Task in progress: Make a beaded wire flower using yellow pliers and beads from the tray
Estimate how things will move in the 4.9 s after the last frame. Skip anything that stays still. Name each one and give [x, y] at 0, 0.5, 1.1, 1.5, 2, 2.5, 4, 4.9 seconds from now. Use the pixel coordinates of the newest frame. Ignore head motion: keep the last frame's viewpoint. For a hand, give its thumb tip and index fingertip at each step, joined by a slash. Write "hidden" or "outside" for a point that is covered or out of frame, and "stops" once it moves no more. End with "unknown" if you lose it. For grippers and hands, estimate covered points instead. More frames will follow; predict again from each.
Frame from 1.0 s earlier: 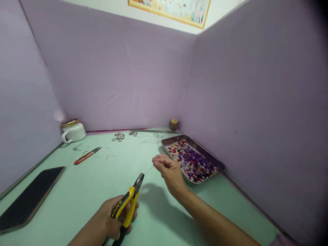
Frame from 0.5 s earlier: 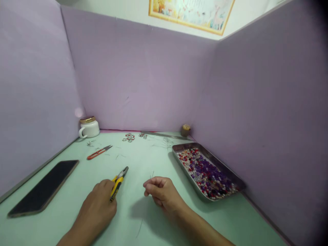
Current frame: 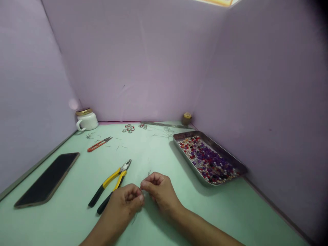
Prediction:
thin wire piece: [139, 198] [139, 203] [134, 196] [132, 203] [135, 195] [136, 196] [130, 197] [110, 187]
thin wire piece: [147, 183] [149, 181] [151, 184] [148, 187] [150, 184] [152, 180] [148, 191] [152, 223]
left hand: [143, 196]/[140, 202] [145, 196]/[142, 201] [138, 191]/[137, 198] [142, 190]/[139, 198] [142, 191]/[139, 201] [141, 194]/[139, 203] [139, 195]/[136, 203] [139, 189]/[136, 196]
right hand: [141, 183]/[145, 185] [147, 180]/[143, 182] [147, 182]/[149, 183] [146, 185]/[148, 187] [147, 183]/[150, 185] [150, 181]/[151, 183] [151, 195]/[145, 197] [143, 201]/[140, 196]

